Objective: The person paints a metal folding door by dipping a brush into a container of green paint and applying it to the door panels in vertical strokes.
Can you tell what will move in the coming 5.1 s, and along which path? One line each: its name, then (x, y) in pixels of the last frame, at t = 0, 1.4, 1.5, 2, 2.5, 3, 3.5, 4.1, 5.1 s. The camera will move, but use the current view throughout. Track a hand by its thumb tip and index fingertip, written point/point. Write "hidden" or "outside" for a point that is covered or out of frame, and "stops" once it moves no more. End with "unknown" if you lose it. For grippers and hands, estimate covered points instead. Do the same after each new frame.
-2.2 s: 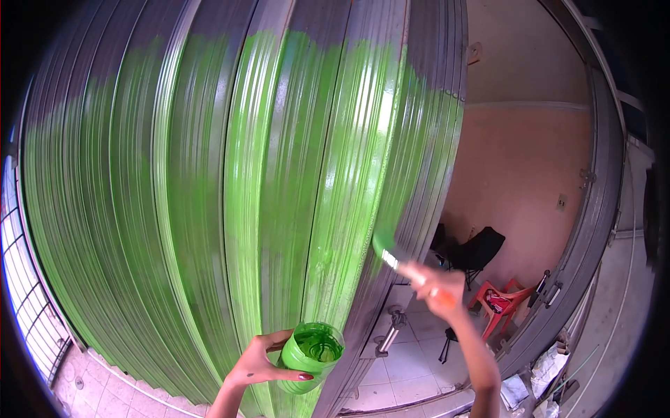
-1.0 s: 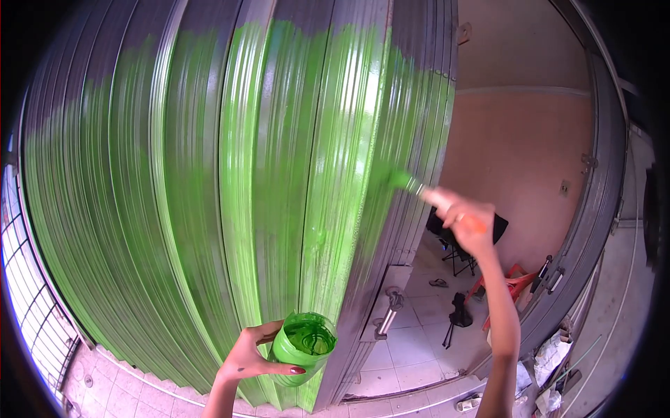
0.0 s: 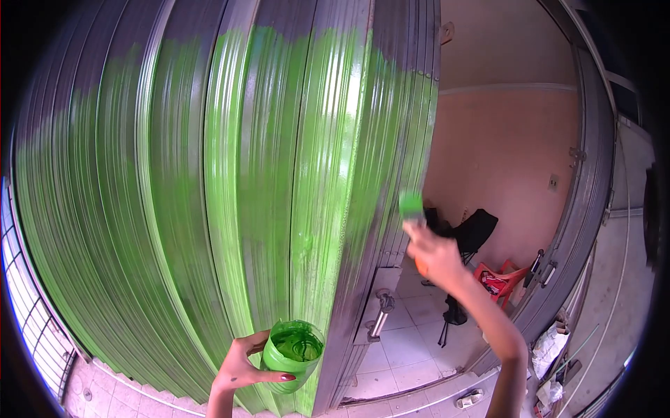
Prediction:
paintbrush with orange-tipped handle: (417, 232) (413, 252) (408, 257) (413, 208) (410, 264) (445, 119) (407, 250) (397, 253) (401, 303)
plastic container of green paint: (291, 356) (291, 354) (294, 353) (297, 355) (297, 348) (300, 346) (295, 349) (290, 352) (295, 338)
left hand: (293, 379)/(283, 333) (294, 375)/(284, 332) (296, 376)/(286, 334) (299, 377)/(289, 334) (299, 368)/(289, 329) (301, 367)/(293, 326) unknown
right hand: (418, 250)/(418, 251) (425, 264)/(423, 264) (421, 268)/(418, 267) (425, 215)/(422, 215) (414, 279)/(418, 283) (458, 135)/(450, 133) (423, 254)/(423, 256) (411, 269)/(412, 272) (414, 319)/(424, 320)

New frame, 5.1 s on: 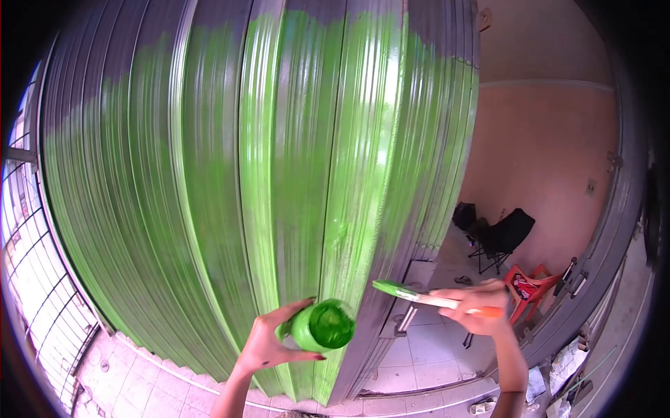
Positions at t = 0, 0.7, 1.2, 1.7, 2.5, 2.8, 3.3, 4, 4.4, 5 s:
paintbrush with orange-tipped handle: (431, 300) (397, 317) (371, 306) (378, 282) (452, 229) (434, 256) (463, 165) (460, 155) (446, 175) (425, 232)
plastic container of green paint: (319, 326) (319, 272) (332, 272) (329, 295) (333, 320) (327, 323) (327, 325) (321, 328) (325, 328) (326, 337)
left hand: (323, 357)/(309, 300) (314, 298)/(313, 243) (322, 300)/(336, 244) (331, 326)/(319, 266) (339, 345)/(325, 291) (330, 349)/(315, 297) (330, 352)/(315, 300) (325, 355)/(309, 300) (327, 355)/(313, 302) (327, 365)/(315, 310)
right hand: (443, 318)/(453, 320) (411, 336)/(423, 337) (378, 306)/(366, 310) (390, 277)/(396, 269) (461, 239)/(469, 246) (444, 278)/(446, 280) (475, 194)/(473, 199) (479, 171)/(472, 170) (459, 191)/(454, 183) (441, 258)/(440, 260)

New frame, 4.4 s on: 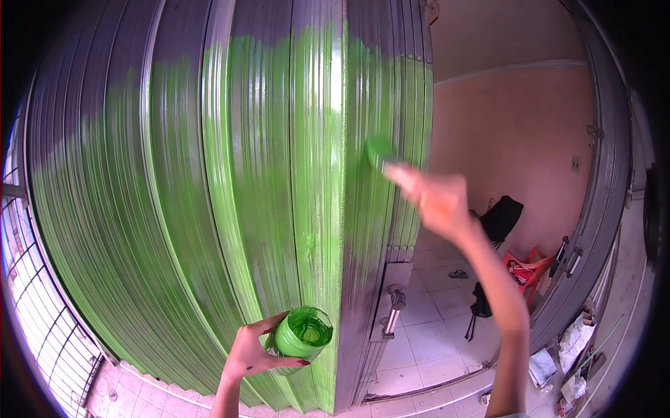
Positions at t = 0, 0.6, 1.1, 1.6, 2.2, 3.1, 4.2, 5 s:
paintbrush with orange-tipped handle: (400, 177) (384, 235) (362, 346) (372, 249) (291, 363) (333, 342) (366, 331) (351, 333)
plastic container of green paint: (300, 336) (302, 345) (278, 354) (272, 354) (265, 324) (288, 344) (278, 360) (286, 363)
left hand: (305, 363)/(287, 313) (305, 372)/(289, 321) (280, 380)/(267, 331) (274, 381)/(264, 331) (261, 345)/(254, 299) (286, 371)/(288, 323) (275, 384)/(272, 339) (288, 386)/(277, 339)
right hand: (417, 190)/(408, 183) (404, 260)/(403, 262) (369, 351)/(366, 354) (378, 272)/(390, 280) (311, 379)/(306, 383) (351, 337)/(359, 332) (381, 344)/(381, 346) (362, 342)/(364, 344)

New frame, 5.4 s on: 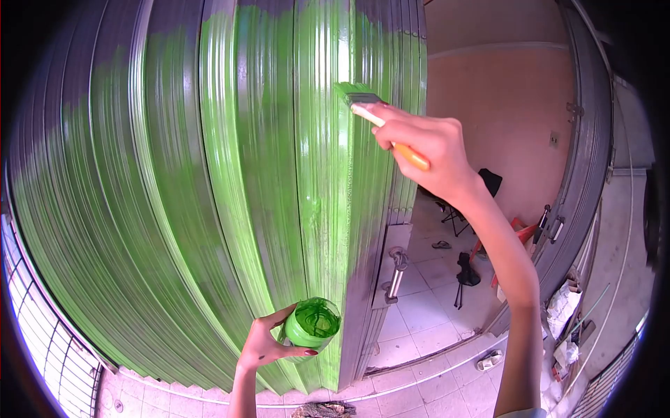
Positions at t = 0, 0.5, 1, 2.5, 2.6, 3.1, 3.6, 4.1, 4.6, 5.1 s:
paintbrush with orange-tipped handle: (375, 118) (354, 230) (375, 289) (387, 278) (386, 293) (412, 187) (379, 310) (394, 227) (399, 301) (368, 314)
plastic container of green paint: (310, 326) (296, 330) (297, 332) (308, 336) (307, 335) (303, 334) (310, 334) (309, 336) (299, 320) (318, 292)
left hand: (314, 355)/(299, 304) (298, 358)/(288, 308) (297, 357)/(289, 309) (305, 362)/(300, 316) (304, 361)/(300, 315) (298, 360)/(294, 313) (304, 359)/(300, 314) (306, 363)/(300, 314) (300, 350)/(286, 294) (314, 322)/(330, 263)
right hand: (382, 145)/(382, 153) (371, 238)/(367, 241) (388, 305)/(387, 307) (390, 286)/(395, 294) (390, 298)/(394, 303) (414, 199)/(422, 207) (381, 318)/(388, 322) (395, 245)/(402, 254) (408, 308)/(425, 313) (379, 323)/(374, 326)

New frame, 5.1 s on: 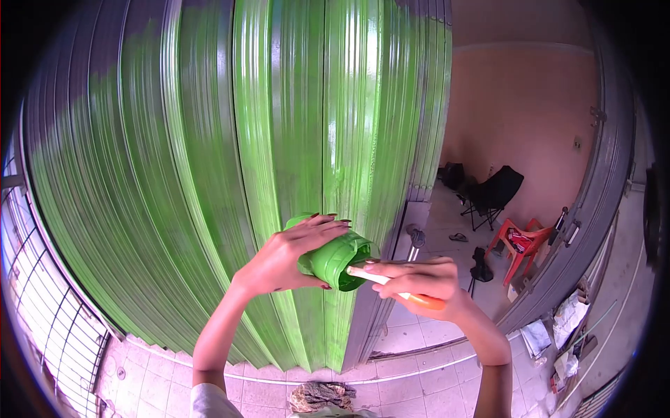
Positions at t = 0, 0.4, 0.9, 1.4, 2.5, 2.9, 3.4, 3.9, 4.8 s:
paintbrush with orange-tipped handle: (379, 278) (411, 277) (398, 281) (402, 283) (435, 258) (441, 235) (445, 233) (450, 224) (444, 143)
plastic container of green paint: (332, 254) (368, 252) (363, 290) (357, 280) (388, 274) (396, 268) (402, 263) (400, 264) (389, 271)
left hand: (324, 286)/(346, 226) (349, 283)/(392, 227) (362, 316)/(364, 264) (365, 304)/(351, 261) (394, 299)/(373, 257) (404, 293)/(383, 251) (407, 289)/(387, 245) (406, 285)/(388, 241) (396, 286)/(376, 247)
right hand: (390, 290)/(384, 290) (407, 282)/(403, 279) (405, 276)/(412, 271) (416, 278)/(419, 278) (440, 253)/(434, 255) (440, 237)/(433, 236) (441, 245)/(438, 234) (454, 233)/(462, 230) (450, 145)/(452, 148)

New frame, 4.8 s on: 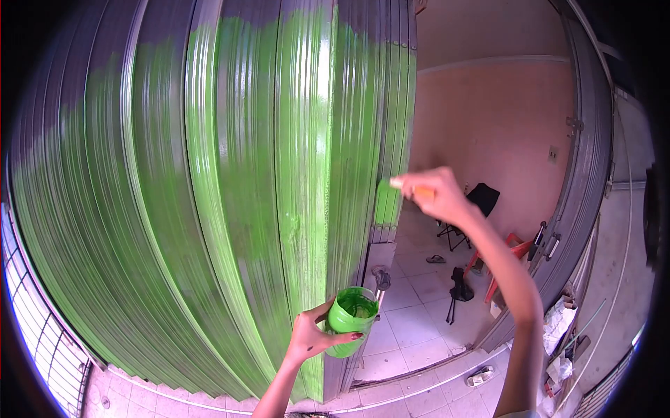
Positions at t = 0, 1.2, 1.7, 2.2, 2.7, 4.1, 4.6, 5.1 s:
paintbrush with orange-tipped handle: (404, 186) (422, 61) (402, 228) (414, 206) (424, 143) (437, 94) (426, 133) (426, 65)
plastic container of green paint: (350, 321) (343, 329) (339, 333) (341, 331) (347, 332) (346, 330) stops
left hand: (357, 337)/(337, 296) (350, 347)/(331, 306) (345, 349)/(328, 312) (347, 348)/(332, 311) (352, 348)/(338, 309) (349, 347)/(338, 311) (346, 346)/(335, 310) (352, 344)/(338, 305)
right hand: (412, 187)/(414, 191) (429, 78)/(421, 75) (414, 235)/(413, 238) (421, 220)/(424, 224) (435, 148)/(435, 153) (448, 106)/(442, 103) (432, 136)/(432, 139) (440, 75)/(433, 75)

